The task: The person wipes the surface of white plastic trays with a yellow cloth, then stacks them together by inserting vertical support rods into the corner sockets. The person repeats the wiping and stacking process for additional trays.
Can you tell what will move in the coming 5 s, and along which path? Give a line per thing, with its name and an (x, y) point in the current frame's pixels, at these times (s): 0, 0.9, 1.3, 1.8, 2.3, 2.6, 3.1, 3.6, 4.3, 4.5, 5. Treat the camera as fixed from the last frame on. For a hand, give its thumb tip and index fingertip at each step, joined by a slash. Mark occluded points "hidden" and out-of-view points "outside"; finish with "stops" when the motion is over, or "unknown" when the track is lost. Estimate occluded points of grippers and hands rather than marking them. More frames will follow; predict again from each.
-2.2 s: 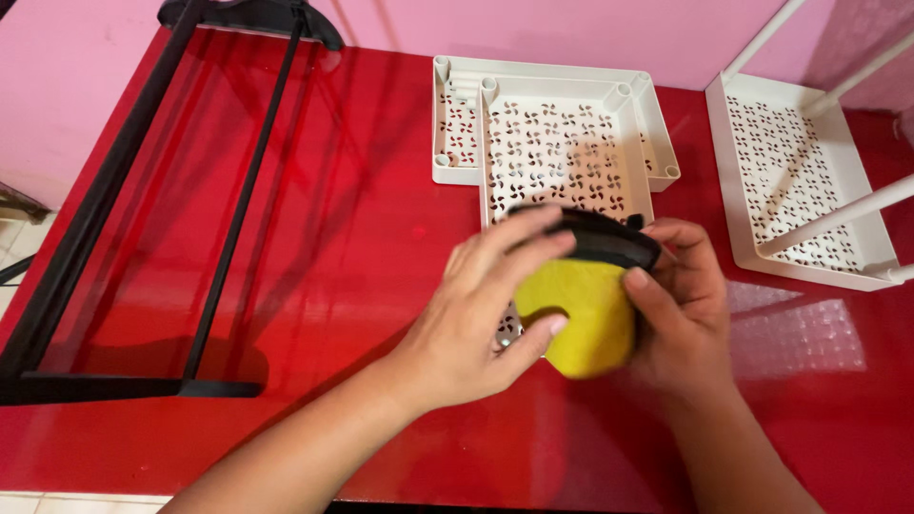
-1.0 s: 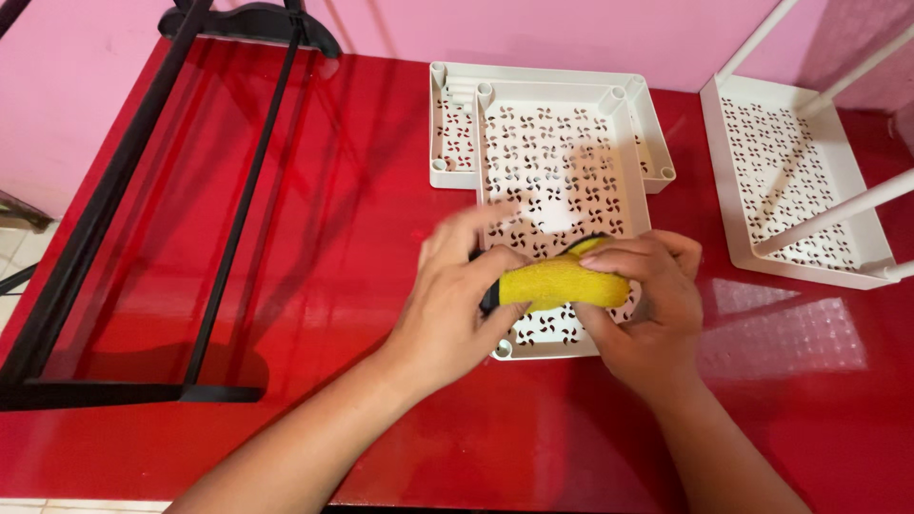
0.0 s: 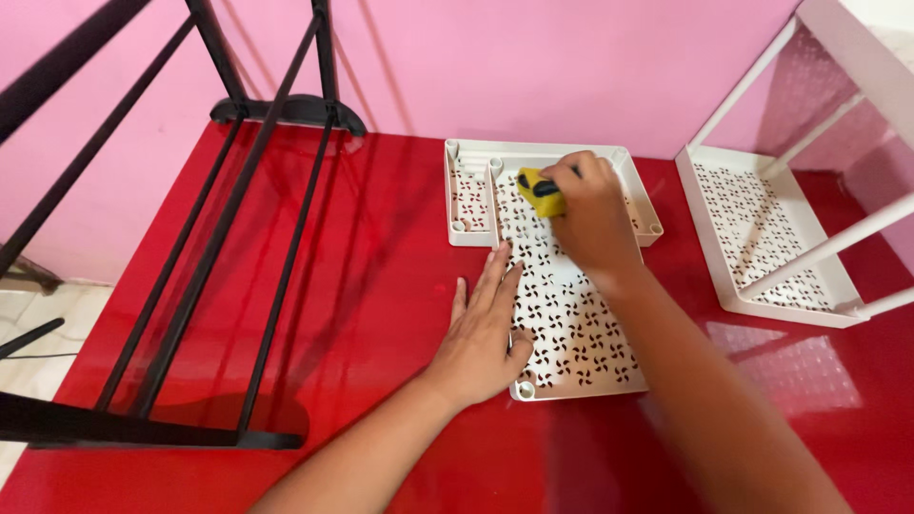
yellow cloth with black trim: (544, 191) (515, 207) (522, 197) (539, 188) (526, 195) (530, 185) (534, 202) (528, 213) (537, 212) (529, 214) (521, 222)
white perforated plastic tray: (567, 271) (570, 270) (569, 270) (568, 269) (570, 267) (567, 268) (568, 268) (563, 268) (568, 270) (574, 267) (607, 277)
left hand: (525, 340)/(516, 268) (526, 337)/(516, 261) (525, 335)/(515, 260) (524, 334)/(515, 258) (524, 335)/(516, 260) (523, 334)/(517, 259) (523, 335)/(517, 259) (520, 336)/(514, 260) (522, 337)/(518, 262) (527, 337)/(523, 260) (600, 440)/(616, 396)
right hand: (558, 212)/(542, 185) (542, 224)/(508, 199) (547, 216)/(516, 186) (549, 207)/(538, 175) (534, 217)/(528, 186) (541, 204)/(533, 164) (541, 221)/(531, 192) (538, 230)/(527, 206) (543, 226)/(540, 207) (539, 230)/(529, 203) (530, 238)/(520, 212)

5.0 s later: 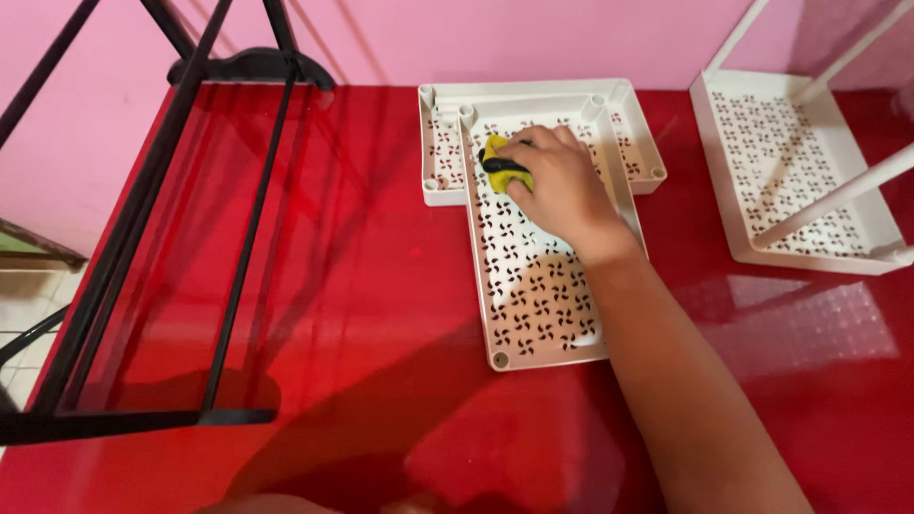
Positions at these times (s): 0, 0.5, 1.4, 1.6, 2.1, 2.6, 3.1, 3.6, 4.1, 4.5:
yellow cloth with black trim: (503, 166) (505, 182) (500, 166) (500, 168) (510, 174) (511, 172) (507, 173) (498, 182) (497, 197) (513, 167)
left hand: (549, 423)/(566, 377) (544, 397)/(556, 360) (517, 367)/(522, 359) (466, 208)/(461, 193) (481, 226)/(463, 161) (478, 225)/(462, 159) (480, 223)/(462, 156) (482, 224)/(464, 158) (480, 227)/(466, 162) (494, 223)/(469, 159)
right hand: (513, 184)/(502, 154) (514, 204)/(503, 172) (513, 180)/(495, 158) (510, 181)/(497, 159) (519, 184)/(510, 169) (520, 181)/(512, 167) (517, 181)/(508, 161) (509, 192)/(493, 178) (508, 213)/(489, 197) (534, 180)/(509, 154)

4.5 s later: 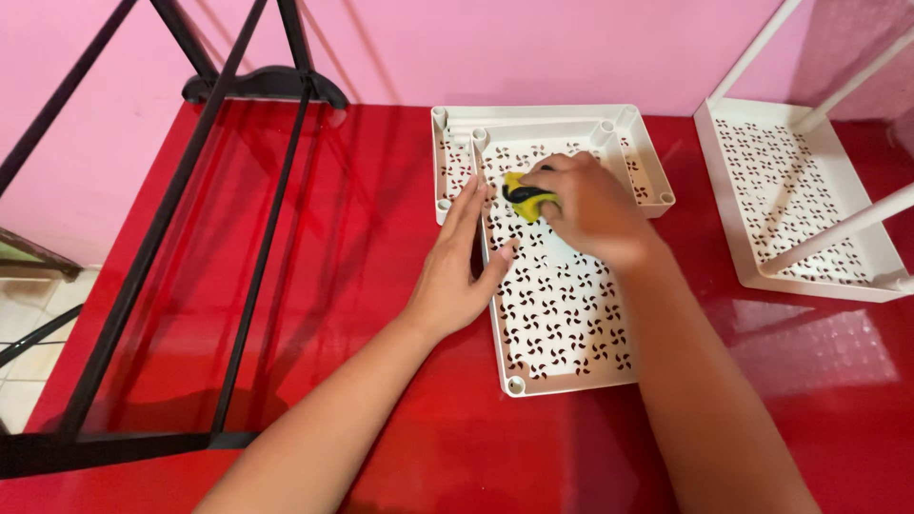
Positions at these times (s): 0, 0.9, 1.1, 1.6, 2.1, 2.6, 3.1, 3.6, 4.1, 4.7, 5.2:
yellow cloth with black trim: (527, 196) (516, 202) (477, 203) (510, 182) (534, 187) (543, 197) (528, 215) (507, 203) (506, 212) (522, 211) (544, 217)
white perforated plastic tray: (558, 251) (555, 232) (537, 211) (549, 213) (556, 217) stops
left hand: (511, 251)/(486, 188) (489, 241)/(490, 235) (482, 238)/(476, 234) (488, 237)/(464, 187) stops
right hand: (548, 209)/(523, 183) (548, 212)/(512, 186) (504, 220)/(468, 191) (527, 201)/(505, 168) (560, 198)/(534, 176) (567, 209)/(542, 191) (547, 229)/(522, 207) (527, 218)/(503, 194) (527, 226)/(499, 201) (539, 225)/(511, 203) (570, 230)/(546, 212)

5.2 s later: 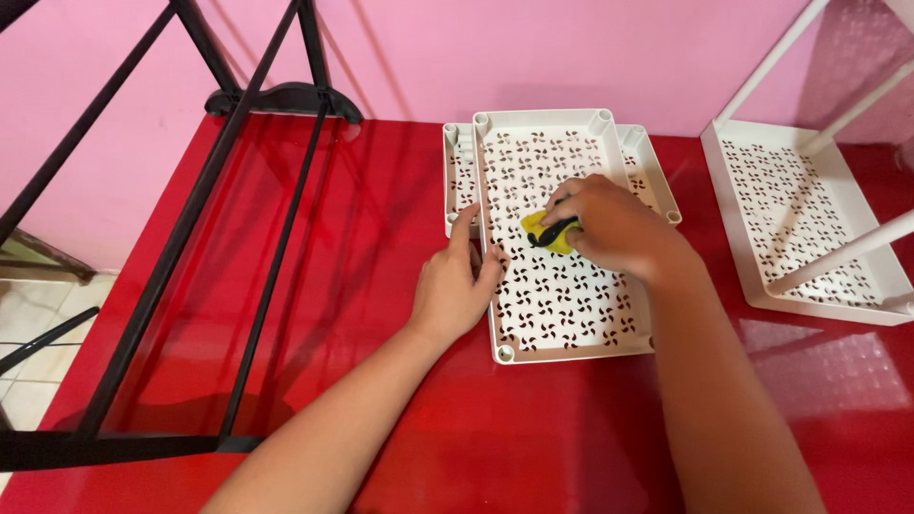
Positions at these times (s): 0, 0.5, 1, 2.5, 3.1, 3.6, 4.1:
yellow cloth with black trim: (550, 233) (534, 251) (540, 202) (553, 231) (527, 237) (519, 237) (542, 247)
white perforated plastic tray: (560, 233) (554, 232) (555, 217) (551, 193) (554, 192) (550, 190) (555, 184)
left hand: (494, 253)/(471, 207) (489, 250)/(468, 205) (497, 249)/(484, 209) (544, 309)/(504, 259) (543, 312)/(508, 248) (543, 312)/(512, 243) (538, 310)/(504, 264)
right hand: (575, 246)/(551, 228) (559, 261)/(529, 247) (568, 211)/(536, 191) (564, 245)/(553, 220) (544, 254)/(519, 236) (536, 248)/(515, 236) (556, 260)/(532, 249)

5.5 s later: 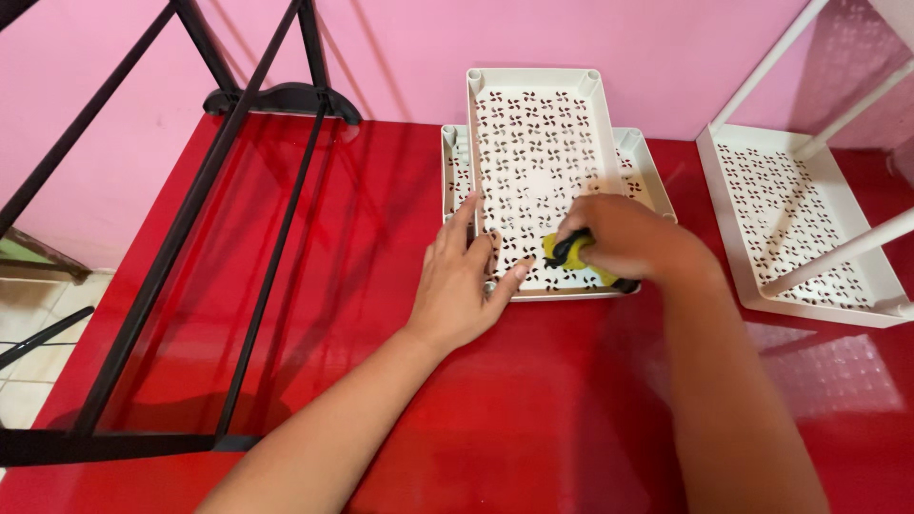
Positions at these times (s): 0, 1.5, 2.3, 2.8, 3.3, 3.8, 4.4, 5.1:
yellow cloth with black trim: (574, 254) (536, 234) (543, 258) (540, 254) (537, 249) (536, 241) (529, 235) (548, 232)
white perforated plastic tray: (544, 186) (526, 182) (528, 185) (526, 180) (527, 183) stops
left hand: (524, 269)/(496, 252) (509, 283)/(502, 217) (508, 288)/(505, 224) (507, 281)/(502, 218) (507, 282)/(500, 218) (510, 284)/(497, 222) (509, 284)/(495, 218) (512, 289)/(507, 245)
right hand: (586, 258)/(562, 242) (548, 250)/(527, 233) (550, 271)/(530, 254) (549, 264)/(524, 249) (540, 258)/(526, 237) (536, 255)/(521, 227) (533, 248)/(516, 225) (554, 242)/(540, 226)

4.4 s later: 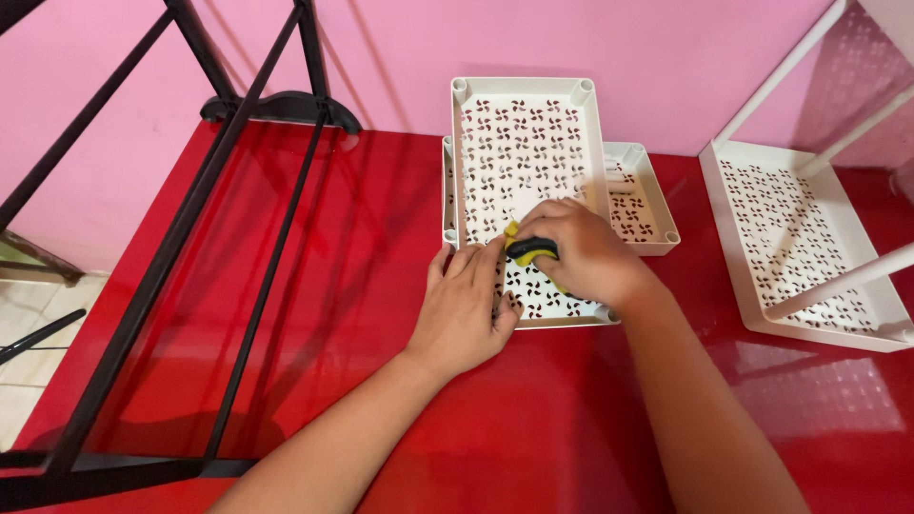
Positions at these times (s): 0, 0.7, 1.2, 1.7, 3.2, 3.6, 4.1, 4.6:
yellow cloth with black trim: (531, 251) (550, 248) (558, 283) (539, 266) (537, 220) (541, 254) (555, 283) (555, 276)
white perforated plastic tray: (531, 203) (535, 204) (540, 246) (540, 240) (546, 259) (541, 262) (561, 295) (560, 289)
left hand: (510, 300)/(498, 233) (513, 306)/(509, 261) (519, 312)/(513, 295) (520, 315)/(515, 281) (528, 251)/(533, 208) (525, 277)/(541, 243) (537, 281)/(563, 253) (540, 281)/(559, 263)
right hand: (535, 264)/(519, 241) (556, 259)/(542, 242) (548, 291)/(538, 268) (540, 276)/(528, 254) (556, 237)/(564, 189) (564, 239)/(571, 193) (595, 343)/(590, 297) (629, 341)/(596, 288)

